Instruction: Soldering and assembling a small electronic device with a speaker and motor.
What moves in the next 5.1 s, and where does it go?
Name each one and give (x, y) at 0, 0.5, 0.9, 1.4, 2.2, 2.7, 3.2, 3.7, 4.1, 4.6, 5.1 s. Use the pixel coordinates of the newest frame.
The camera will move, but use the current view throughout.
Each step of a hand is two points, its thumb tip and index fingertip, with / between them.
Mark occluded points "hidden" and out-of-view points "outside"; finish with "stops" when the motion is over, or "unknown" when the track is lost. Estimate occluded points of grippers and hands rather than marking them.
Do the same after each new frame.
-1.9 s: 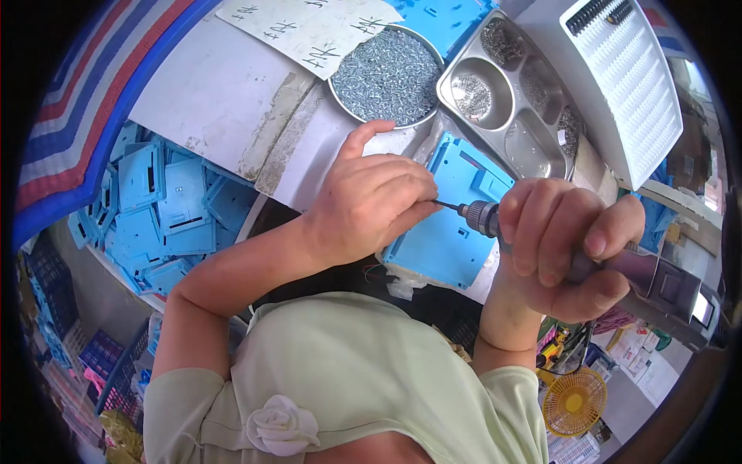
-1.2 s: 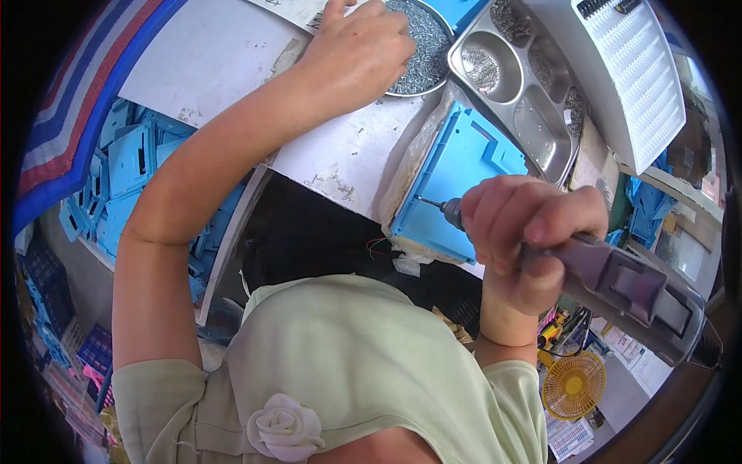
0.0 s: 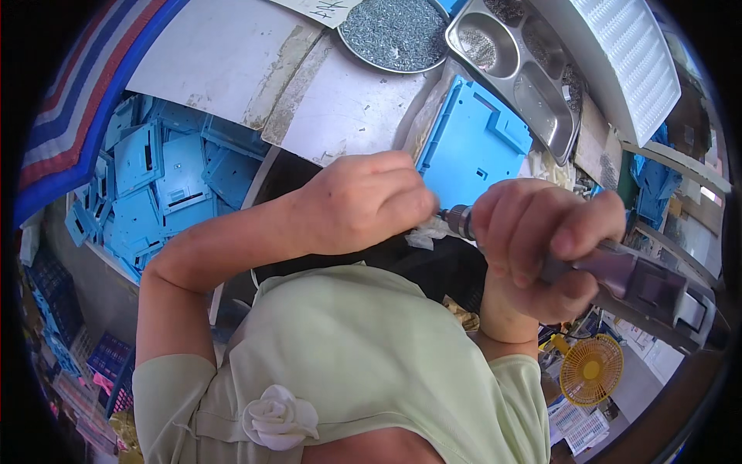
electric screwdriver: (591, 267) (568, 290) (633, 235) (629, 219) (637, 296) (664, 271) (667, 216) (681, 210) (681, 227) (675, 158) (675, 158)
closed blue plastic device: (473, 151) (473, 151) (486, 161) (487, 164) (487, 167) (199, 172) hidden hidden hidden hidden hidden
left hand: (408, 219)/(430, 188) (389, 146)/(441, 119) (450, 191)/(480, 177) (446, 188)/(481, 176) (466, 170)/(491, 150) (166, 185)/(154, 173) (214, 54)/(181, 11) unknown
right hand: (569, 317)/(568, 239) (474, 285)/(508, 238) (619, 204)/(615, 195) (601, 195)/(594, 190) (616, 269)/(616, 249) (656, 244)/(653, 230) (657, 189)/(653, 179) (655, 214)/(647, 215) (646, 244)/(638, 241) (614, 232)/(608, 203) (533, 183)/(516, 146)

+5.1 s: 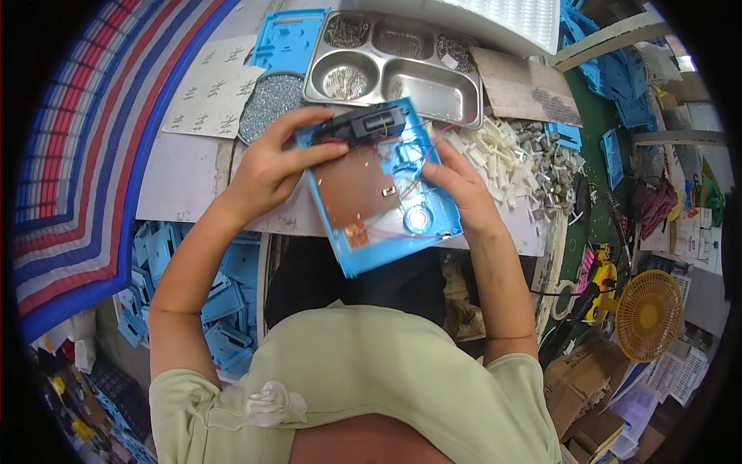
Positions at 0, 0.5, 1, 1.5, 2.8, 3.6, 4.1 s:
open blue casing with circuit board and wires: (380, 183) (367, 158) (369, 157) (373, 157) (346, 153) (349, 152) (351, 150)
left hand: (301, 158)/(340, 151) (346, 228)/(355, 207) (390, 238)/(393, 200) (393, 230)/(394, 200) (359, 208)/(356, 197) (364, 194)/(363, 187) (369, 196)/(364, 186)
right hand: (426, 162)/(408, 139) (416, 168)/(424, 141) (439, 198)/(440, 194) (418, 246)/(423, 241) (383, 191)/(392, 190) (388, 191)/(389, 182) (386, 190)/(388, 183)

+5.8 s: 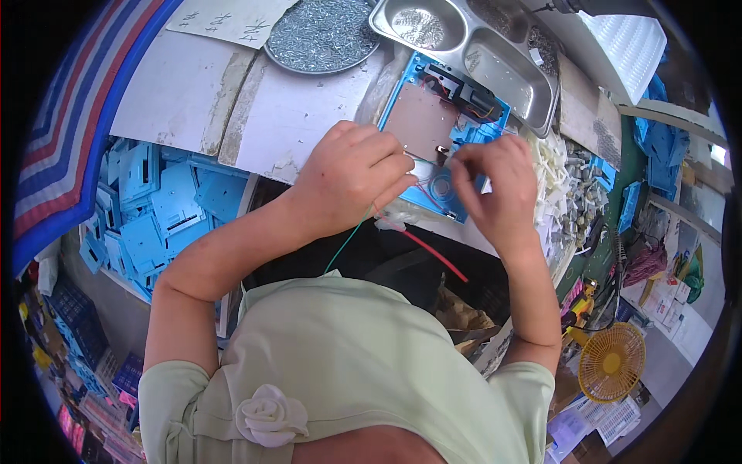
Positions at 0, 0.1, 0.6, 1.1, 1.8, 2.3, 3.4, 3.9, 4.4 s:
left hand: (399, 182)/(406, 166) (392, 196)/(411, 172) (331, 162)/(336, 152) (333, 254)/(340, 236) (353, 209)/(364, 193) (354, 197)/(368, 187) (346, 195)/(360, 182) stops
right hand: (456, 163)/(464, 161) (486, 154)/(492, 148) (409, 195)/(415, 169) (370, 200)/(383, 186) unknown

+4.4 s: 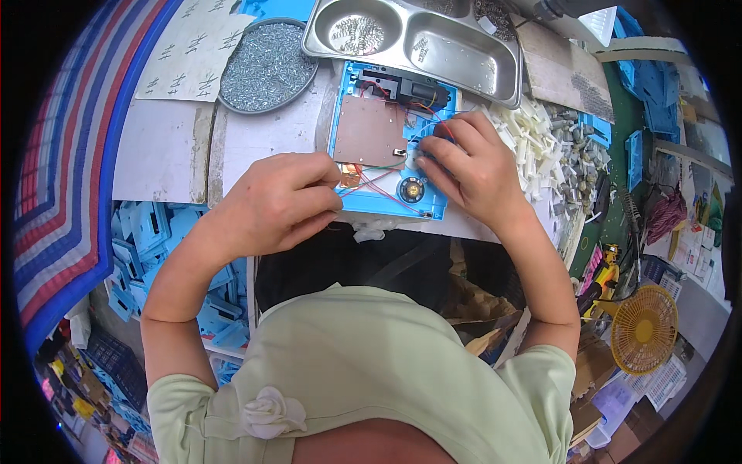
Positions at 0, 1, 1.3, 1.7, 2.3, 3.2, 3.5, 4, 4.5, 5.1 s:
white plastic latch: hidden (542, 160) (553, 208) (438, 229) (469, 219) (494, 203) (500, 208) (505, 207) (482, 175) (434, 152)
small metal spring: hidden hidden (474, 138) (417, 236) (433, 219) (462, 199) (468, 203) (472, 201) (449, 166) (408, 152)
left hand: (323, 216)/(332, 205) (432, 49)/(439, 42) (457, 133)/(473, 130) (404, 237)/(421, 231) (392, 224)/(398, 204) (400, 154)/(394, 145) (410, 147)/(408, 141) (406, 162)/(411, 156) (398, 144)/(404, 134) (399, 138)/(398, 131)
right hand: (426, 164)/(426, 145) (527, 156)/(532, 142) (527, 202)/(549, 187) (431, 240)/(448, 222) (463, 236)/(463, 204) (489, 220)/(489, 191) (496, 223)/(495, 195) (500, 222)/(500, 193) (478, 187)/(482, 169) (443, 168)/(447, 146)

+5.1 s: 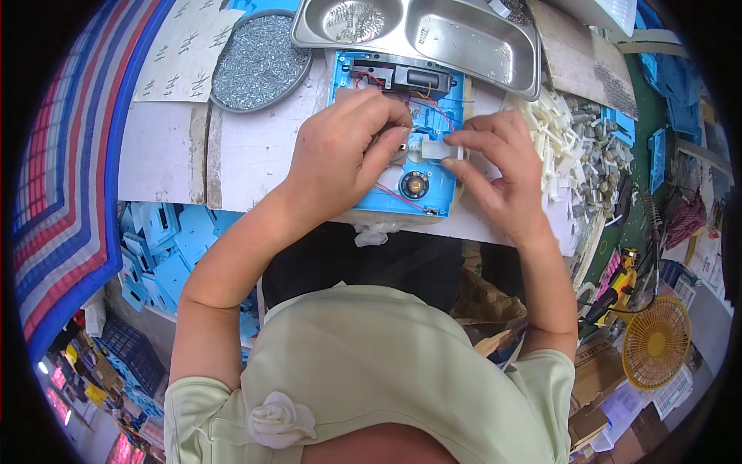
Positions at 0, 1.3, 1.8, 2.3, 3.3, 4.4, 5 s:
small silver motor: hidden hidden (582, 128) (521, 175) (551, 210) (529, 186) (477, 216)
steel compartment tray: (420, 23) outside (423, 9) stops
left hand: (401, 133)/(399, 126) (343, 37)/(345, 28) (341, 128)/(357, 109) (515, 191)/(517, 166) (563, 35)/(563, 30) (441, 191)/(460, 184) (437, 232)/(448, 209)
right hand: (451, 166)/(454, 142) (492, 78)/(498, 72) (579, 128)/(581, 117) (508, 199)/(520, 180) (534, 225)/(558, 210) (531, 204)/(532, 174) (470, 240)/(469, 186)

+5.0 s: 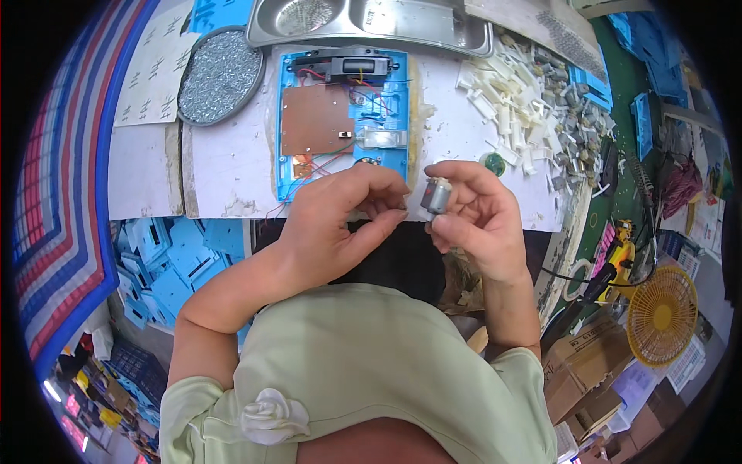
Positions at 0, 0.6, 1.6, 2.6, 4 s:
small silver motor: (436, 195) (414, 199) (421, 187) (396, 105) (378, 106)
left hand: (396, 216)/(401, 190) (384, 209)/(388, 197) (346, 173)/(343, 150) (321, 157)/(333, 130) (349, 116)/(346, 93)
right hand: (431, 220)/(425, 166) (407, 217)/(416, 171) (435, 195)/(438, 172) (403, 118)/(401, 94) (372, 98)/(367, 82)

